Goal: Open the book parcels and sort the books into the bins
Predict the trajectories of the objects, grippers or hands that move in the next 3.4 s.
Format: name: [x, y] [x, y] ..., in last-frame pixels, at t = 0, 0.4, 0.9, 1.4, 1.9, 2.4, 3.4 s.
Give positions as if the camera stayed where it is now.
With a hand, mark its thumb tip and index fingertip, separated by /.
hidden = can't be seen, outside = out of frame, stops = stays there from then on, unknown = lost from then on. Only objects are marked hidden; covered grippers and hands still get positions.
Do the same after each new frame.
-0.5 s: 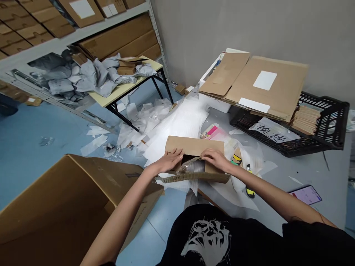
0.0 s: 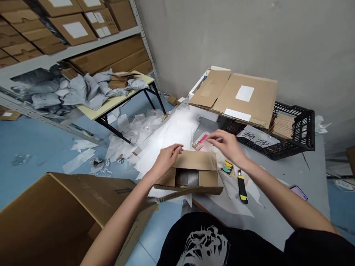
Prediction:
small cardboard box with white labels: [190, 176] [190, 176] [187, 173] [185, 164] [185, 162] [178, 167] [183, 170]
strip of packing tape: hidden [162, 140] [133, 152] hidden hidden hidden hidden
translucent plastic-wrapped packet: [188, 178] [188, 178] [188, 178] [188, 178] [188, 178] [188, 178] [195, 172]
left hand: [181, 149]/[183, 147] [155, 136]/[157, 136] [127, 150]/[130, 151] [124, 146]/[124, 145] [175, 165]/[168, 148] [149, 157]/[148, 149] [174, 150]/[172, 150]
right hand: [208, 138]/[207, 140] [168, 138]/[166, 133] [188, 168]/[181, 155] [191, 135]/[192, 133] [195, 166]/[193, 148] [195, 176]/[199, 172] [208, 188]/[217, 166]

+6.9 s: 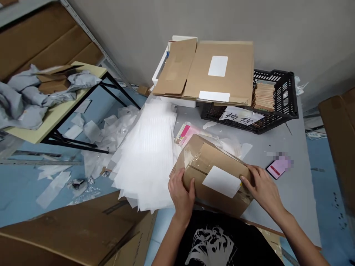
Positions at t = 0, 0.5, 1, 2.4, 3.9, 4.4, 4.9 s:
small cardboard box with white labels: [214, 177] [215, 173] [200, 167] [255, 165] [254, 162] [257, 164] [248, 170]
left hand: [191, 179]/[184, 169] [186, 179]/[178, 171] [173, 168]/[166, 159] [239, 173]/[249, 164] [245, 176]/[256, 171] [247, 178]/[255, 174] [228, 164]/[230, 157]

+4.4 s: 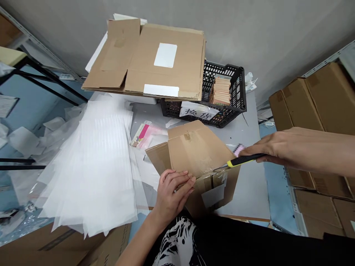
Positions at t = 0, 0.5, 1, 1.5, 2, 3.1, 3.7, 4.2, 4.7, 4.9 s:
small cardboard box with white labels: [199, 168] [191, 176] [187, 175] [186, 174] [190, 173] [180, 171] [141, 181] [142, 159] stops
black and yellow utility knife: hidden [251, 154] [180, 163] [185, 168] [206, 188] [226, 195] [198, 174] [189, 171] [181, 169] [181, 170]
left hand: [189, 185]/[194, 181] [170, 173]/[171, 165] [163, 157]/[161, 148] [167, 155]/[165, 146] [162, 152]/[160, 144] [138, 157]/[136, 155] [117, 185]/[109, 164] [137, 145]/[133, 132] stops

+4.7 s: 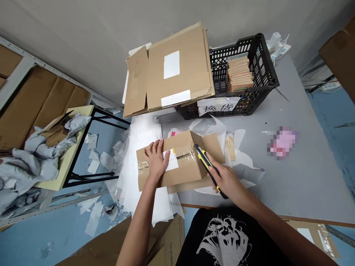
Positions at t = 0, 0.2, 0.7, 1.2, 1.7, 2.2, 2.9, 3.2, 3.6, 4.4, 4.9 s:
small cardboard box with white labels: [173, 161] [174, 161] [172, 164] [170, 164] [168, 164] [166, 165] [168, 164] [168, 164] [169, 167] [173, 170] [169, 169]
black and yellow utility knife: [209, 168] [209, 169] [202, 164] [194, 167] [198, 172] [201, 180] [239, 172] [234, 171] [226, 190] stops
left hand: [167, 150]/[162, 140] [167, 150]/[163, 140] [169, 150]/[164, 140] [169, 151]/[165, 140] [170, 152]/[166, 140] [170, 152]/[166, 141] [167, 150]/[164, 139] [167, 155]/[163, 140] [164, 164]/[162, 143] [152, 153]/[162, 146] [151, 146]/[151, 148]
right hand: [210, 167]/[204, 154] [211, 169]/[205, 156] [212, 171]/[206, 157] [209, 179]/[203, 159] [218, 194]/[204, 168] [221, 206]/[206, 175] [245, 186]/[247, 171] [237, 179]/[242, 171] [191, 163]/[202, 149] [194, 164]/[202, 150] [189, 183]/[183, 163]

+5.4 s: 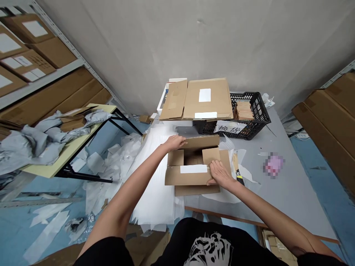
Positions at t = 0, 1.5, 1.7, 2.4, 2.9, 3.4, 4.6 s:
small cardboard box with white labels: [193, 164] [198, 162] [198, 162] [198, 158] [195, 163] [201, 168] [217, 168]
black and yellow utility knife: [239, 177] [240, 169] [229, 165] [250, 170] [255, 191] stops
left hand: [186, 143]/[182, 145] [212, 168]/[210, 166] [213, 168]/[210, 166] [212, 164]/[211, 162] [214, 165]/[211, 166] [225, 184]/[224, 182] [191, 145]/[203, 131]
right hand: [207, 183]/[210, 170] [251, 172]/[241, 164] [241, 165]/[230, 161] [257, 174]/[250, 165] [248, 170]/[248, 161] [202, 149]/[193, 139] [234, 189]/[224, 186]

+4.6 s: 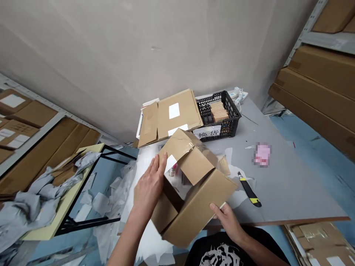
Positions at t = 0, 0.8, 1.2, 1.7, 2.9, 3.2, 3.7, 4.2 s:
small cardboard box with white labels: [190, 188] [181, 197] [182, 197] [183, 199] [187, 204] [190, 203] [187, 202] [192, 205]
black and yellow utility knife: [250, 191] [243, 177] [208, 168] [210, 164] [222, 165] [227, 169] [243, 173] [241, 183]
left hand: [156, 174]/[166, 155] [165, 177]/[171, 163] [164, 178]/[172, 164] [164, 180]/[174, 165] [164, 182]/[177, 168] [169, 183]/[182, 171] [168, 181]/[178, 168] [175, 183]/[183, 170]
right hand: [212, 205]/[206, 202] [246, 183]/[243, 178] [216, 175]/[208, 165] [217, 171]/[208, 163] [230, 171]/[219, 162] [237, 173]/[224, 166] [248, 178]/[244, 172] [209, 176]/[208, 166]

